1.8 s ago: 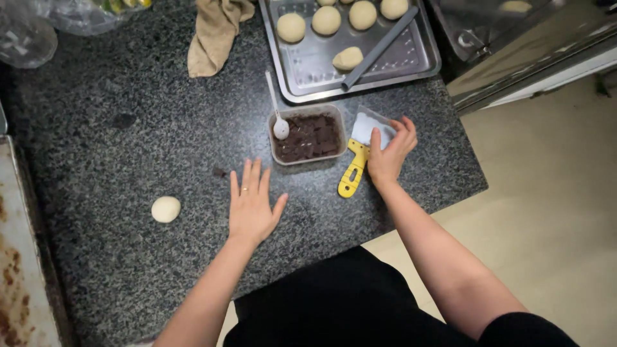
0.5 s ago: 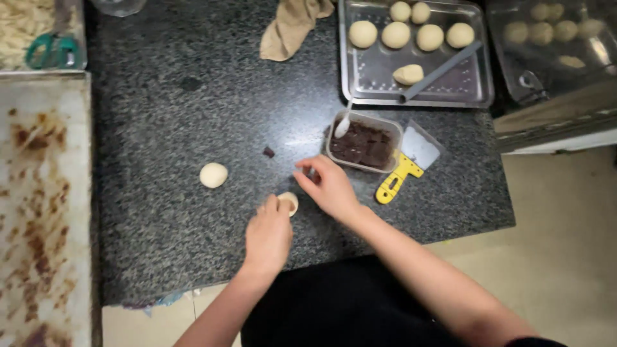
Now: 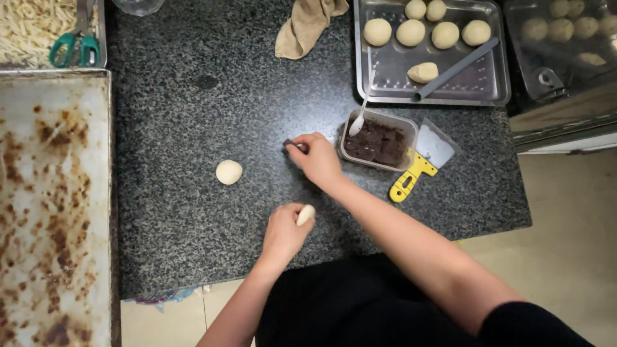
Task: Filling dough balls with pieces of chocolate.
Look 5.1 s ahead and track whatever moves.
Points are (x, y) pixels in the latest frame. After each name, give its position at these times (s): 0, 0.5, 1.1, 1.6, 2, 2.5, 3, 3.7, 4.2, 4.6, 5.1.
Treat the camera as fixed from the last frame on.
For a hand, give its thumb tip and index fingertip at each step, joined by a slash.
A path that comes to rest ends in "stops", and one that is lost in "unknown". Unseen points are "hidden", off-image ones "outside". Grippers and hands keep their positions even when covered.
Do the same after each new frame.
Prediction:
small pale dough ball: (306, 215) (329, 181) (337, 188) (327, 184) (328, 181) (342, 173) (343, 173) (343, 176) (344, 173) (332, 173) (326, 176)
square dark chocolate piece: (288, 145) (346, 174) (337, 187) (327, 186) (326, 181) (341, 172) (342, 173) (345, 176) (346, 171) (331, 173) (323, 175)
left hand: (313, 222)/(303, 209) (311, 168)/(325, 170) (342, 187)/(336, 178) (329, 180)/(323, 174) (316, 169)/(324, 172) (321, 160)/(335, 163) (347, 173)/(343, 163) (338, 168)/(342, 166) (344, 174)/(342, 164) (329, 173)/(327, 165) (327, 175)/(323, 168)
right hand: (290, 151)/(295, 146) (351, 182)/(350, 175) (348, 195)/(356, 187) (396, 145)/(396, 139) (367, 140)/(368, 136) (378, 157)/(377, 153) (362, 177)/(365, 174) (358, 180)/(357, 174) (356, 181)/(358, 172) (382, 152)/(383, 145) (382, 155)/(387, 151)

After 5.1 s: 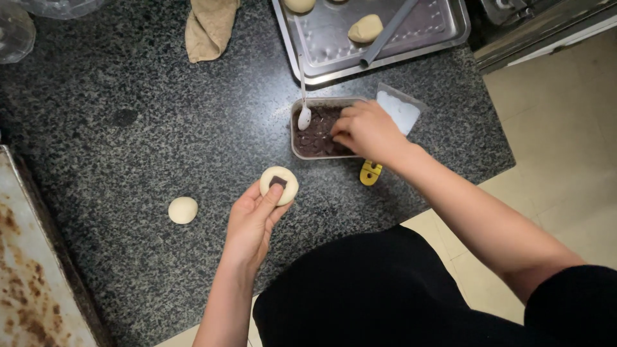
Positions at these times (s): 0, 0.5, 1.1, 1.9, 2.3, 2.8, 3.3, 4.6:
small pale dough ball: (279, 185) (279, 183) (285, 181) (286, 176) (286, 179) (286, 181) (293, 187) (296, 186)
square dark chocolate piece: (278, 183) (278, 180) (284, 179) (286, 175) (287, 180) (285, 180) (293, 186) (298, 186)
left hand: (277, 187)/(276, 175) (279, 184)/(278, 173) (282, 183)/(283, 171) (279, 179)/(283, 162) (285, 185)/(283, 164) (277, 185)/(282, 166) (285, 188)/(287, 166) (275, 196)/(264, 156)
right hand: (337, 139)/(341, 134) (324, 148)/(327, 141) (325, 146)/(328, 133) (296, 178)/(292, 168) (299, 182)/(289, 179) (314, 190)/(301, 157) (306, 201)/(302, 183) (304, 192)/(310, 185)

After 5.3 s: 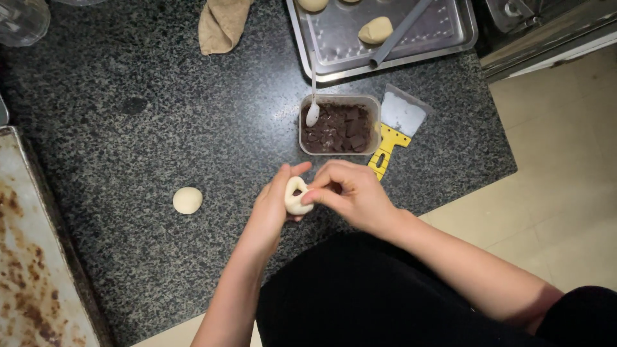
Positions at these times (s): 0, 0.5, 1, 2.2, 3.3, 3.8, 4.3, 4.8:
small pale dough ball: (298, 196) (296, 192) (298, 180) (296, 203) (247, 160) (182, 155) stops
left hand: (283, 167)/(307, 164) (260, 159)/(306, 159) (270, 165)/(309, 166) (260, 168)/(311, 214) (258, 153)/(240, 148) (241, 116)/(212, 90) (246, 109)/(229, 93) (244, 110)/(231, 97)
right hand: (305, 199)/(310, 193) (303, 193)/(310, 190) (305, 190)/(308, 175) (301, 203)/(305, 200) (299, 168)/(317, 142) (361, 69)/(371, 58) outside outside

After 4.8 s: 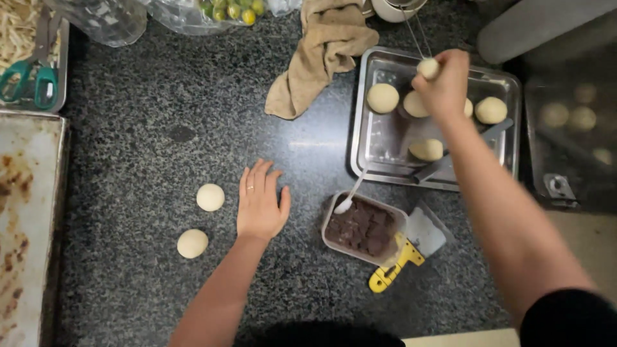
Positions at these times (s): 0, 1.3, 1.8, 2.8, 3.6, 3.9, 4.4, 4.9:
small pale dough ball: (428, 68) hidden hidden (283, 267) (320, 283) (328, 288) (309, 289) (303, 284)
angular dark chocolate piece: hidden hidden hidden hidden (346, 307) (346, 320) (324, 301) (318, 295)
left hand: (285, 188)/(278, 172) (331, 262)/(312, 226) (331, 264)/(311, 226) (293, 300)/(290, 280) (304, 282)/(330, 274) (325, 306)/(338, 281) (320, 303)/(322, 284) (316, 299)/(314, 279)
right hand: (424, 76)/(439, 65) (404, 284)/(411, 278) (409, 273)/(411, 268) (377, 266)/(373, 258) (355, 317)/(353, 307) (351, 328)/(353, 317) (405, 267)/(406, 256) (362, 256)/(365, 247)

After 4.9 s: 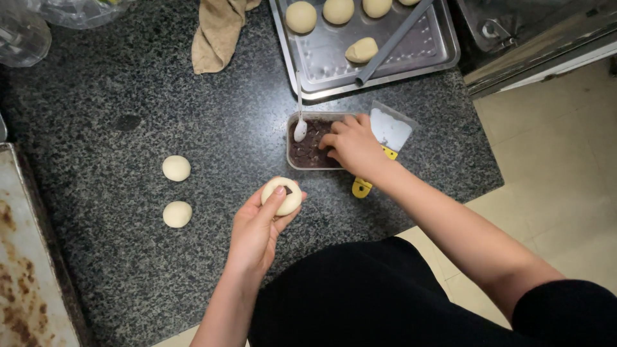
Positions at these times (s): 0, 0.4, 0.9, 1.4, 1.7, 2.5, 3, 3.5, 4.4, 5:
small pale dough ball: (281, 196) (285, 192) (290, 183) (295, 184) (292, 183) (293, 185) (290, 184) (295, 189) (300, 198) (290, 193)
angular dark chocolate piece: (286, 191) (284, 189) (292, 181) (294, 185) (294, 187) (298, 189) (295, 189) (293, 195) (302, 206) hidden
square dark chocolate piece: hidden hidden (303, 179) (301, 180) (296, 179) (299, 179) (293, 177) (298, 184) (302, 192) (295, 190)
left hand: (281, 191)/(281, 182) (269, 184)/(282, 178) (272, 179)/(287, 168) (289, 186)/(289, 167) (282, 184)/(285, 165) (290, 187)/(284, 169) (282, 186)/(282, 167) (280, 189)/(291, 167) (296, 206)/(294, 174) (290, 199)/(280, 172)
right hand: (331, 157)/(329, 148) (321, 153)/(325, 147) (304, 193)/(307, 184) (303, 195)/(302, 190) (304, 199)/(304, 182) (302, 193)/(305, 189) (304, 193)/(305, 187) (305, 199)/(309, 189) (311, 194)/(307, 185) (301, 210)/(302, 193)

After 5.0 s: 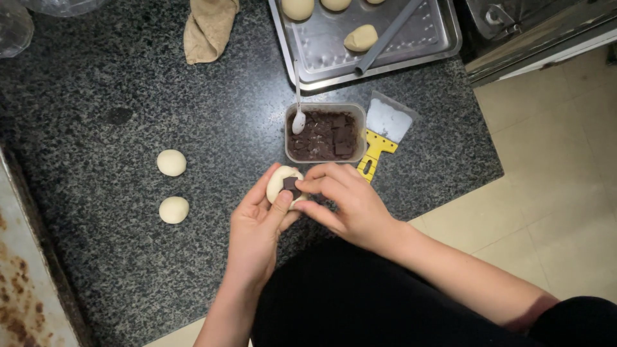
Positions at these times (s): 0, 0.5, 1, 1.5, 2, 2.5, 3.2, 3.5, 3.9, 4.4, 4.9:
small pale dough ball: (286, 187) (285, 189) (276, 187) (275, 187) (272, 188) (273, 187) (280, 185) (285, 188) (292, 199) (293, 204) (295, 213)
square dark chocolate piece: (291, 184) (289, 188) (276, 186) (274, 185) (271, 186) (273, 184) (282, 184) (286, 187) (292, 199) (294, 206) (296, 214)
left hand: (287, 194)/(276, 166) (290, 200)/(279, 165) (269, 192)/(268, 167) (268, 187)/(267, 170) (264, 187)/(269, 174) (266, 186)/(270, 174) (279, 187)/(272, 166) (280, 191)/(279, 168) (286, 200)/(288, 174) (295, 204)/(281, 162) (284, 225)/(262, 168)
right hand: (298, 205)/(299, 188) (298, 199)/(296, 189) (347, 156)/(342, 147) (316, 156)/(322, 150) (303, 162)/(306, 155) (307, 155)/(308, 151) (297, 191)/(290, 185) (315, 190)/(303, 163) (310, 207)/(306, 195) (305, 211)/(301, 194) (306, 218)/(296, 199)

